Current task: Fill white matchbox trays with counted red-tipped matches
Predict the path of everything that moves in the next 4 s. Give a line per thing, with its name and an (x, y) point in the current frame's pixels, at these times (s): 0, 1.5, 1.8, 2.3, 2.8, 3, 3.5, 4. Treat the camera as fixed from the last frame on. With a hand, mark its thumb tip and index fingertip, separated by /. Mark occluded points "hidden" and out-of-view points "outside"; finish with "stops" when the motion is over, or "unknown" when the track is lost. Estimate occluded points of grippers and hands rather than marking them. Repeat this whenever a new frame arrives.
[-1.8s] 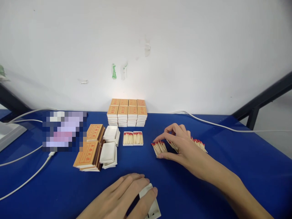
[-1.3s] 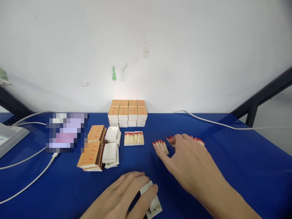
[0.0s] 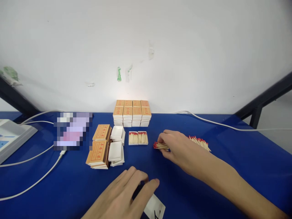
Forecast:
white matchbox tray: (154, 207) (150, 190) (150, 190) (147, 192) (151, 183) stops
bunch of red-tipped matches: (162, 146) (170, 152) (153, 179) (147, 190) (149, 183) (150, 182) (153, 181) (151, 183)
left hand: outside/(158, 180) (141, 196)/(151, 179) (142, 194)/(149, 181) (144, 194)/(146, 184) (142, 192)/(144, 191) (142, 188)/(145, 193) (147, 190)/(162, 189) (148, 190)/(150, 176)
right hand: (166, 148)/(164, 151) (168, 156)/(166, 153) (154, 184)/(153, 183) (154, 189)/(156, 199) (148, 188)/(146, 188) (148, 187)/(146, 186) (151, 185)/(149, 188) (163, 184)/(151, 181)

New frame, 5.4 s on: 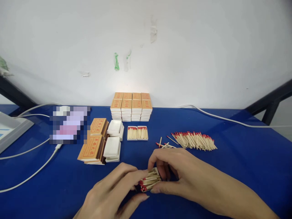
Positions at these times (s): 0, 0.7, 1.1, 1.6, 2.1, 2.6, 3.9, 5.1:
white matchbox tray: (150, 180) (142, 182) (148, 180) (147, 177) (145, 173) (146, 170) (148, 179) (148, 179)
bunch of red-tipped matches: (150, 180) (143, 182) (147, 179) (147, 176) (145, 172) (146, 170) (148, 179) (148, 179)
left hand: (141, 190)/(149, 176) (139, 187)/(142, 179) (138, 184)/(143, 173) (136, 196)/(144, 159) (137, 173)/(142, 151) (139, 169)/(147, 149) (133, 187)/(149, 163) (136, 188)/(149, 162)
right hand: (149, 191)/(153, 179) (140, 185)/(149, 187) (142, 182)/(148, 178) (149, 191)/(151, 176) (149, 182)/(153, 175) (148, 181)/(155, 175) (169, 139)/(170, 144) (162, 140)/(158, 144)

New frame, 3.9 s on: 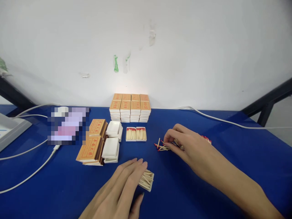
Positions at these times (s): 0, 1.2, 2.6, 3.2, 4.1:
right hand: (167, 140)/(168, 145) (160, 141)/(157, 145) (170, 142)/(167, 148) (160, 147)/(163, 152) (163, 149)/(162, 155)

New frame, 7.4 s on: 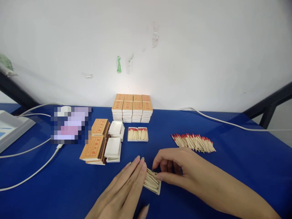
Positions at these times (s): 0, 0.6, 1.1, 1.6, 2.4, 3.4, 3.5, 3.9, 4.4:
white matchbox tray: (152, 181) (150, 186) (148, 183) (148, 183) (149, 185) (151, 186) stops
left hand: (136, 195)/(146, 168) (140, 189)/(147, 164) (142, 189)/(147, 173) (142, 188)/(146, 172) (145, 192)/(147, 178) (136, 198)/(145, 180) (137, 195)/(145, 178) (139, 195)/(146, 178) (144, 194)/(148, 182)
right hand: (155, 173)/(156, 174) (149, 181)/(150, 185) (157, 181)/(149, 187) (156, 182)/(153, 193) (144, 179)/(146, 180) (143, 176)/(147, 176) (145, 179)/(146, 176) (145, 183)/(146, 177) (141, 188)/(145, 181)

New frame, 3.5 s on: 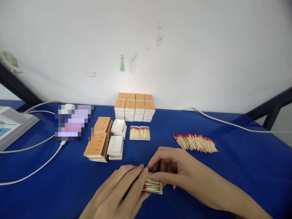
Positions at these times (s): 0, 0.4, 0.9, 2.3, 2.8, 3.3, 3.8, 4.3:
left hand: (140, 192)/(147, 175) (141, 192)/(148, 175) (146, 190)/(150, 179) (143, 193)/(149, 177) (134, 186)/(147, 164) (154, 197)/(151, 167) (151, 193)/(150, 178) (151, 196)/(151, 181)
right hand: (147, 177)/(148, 173) (147, 181)/(148, 175) (143, 186)/(147, 178) (147, 189)/(147, 176) (152, 168)/(149, 164) (140, 171)/(147, 171) (141, 171)/(148, 170) (143, 174)/(148, 173)

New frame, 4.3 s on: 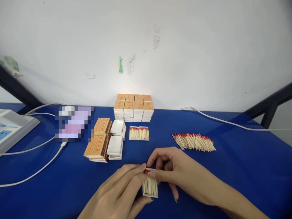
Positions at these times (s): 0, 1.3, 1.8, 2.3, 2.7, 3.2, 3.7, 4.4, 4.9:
white matchbox tray: (150, 184) (150, 185) (149, 182) (149, 182) (152, 169) (152, 161) (153, 162) (154, 157) (154, 157)
left hand: (150, 194)/(150, 180) (152, 194)/(152, 175) (151, 192)/(151, 170) (139, 193)/(149, 168) (138, 196)/(146, 165) stops
right hand: (143, 173)/(148, 172) (145, 171)/(149, 173) (150, 162)/(151, 172) (149, 207)/(144, 171) (159, 181)/(149, 167) (157, 171)/(149, 155) (156, 170)/(149, 156) (156, 166)/(150, 149) (153, 145)/(153, 149)

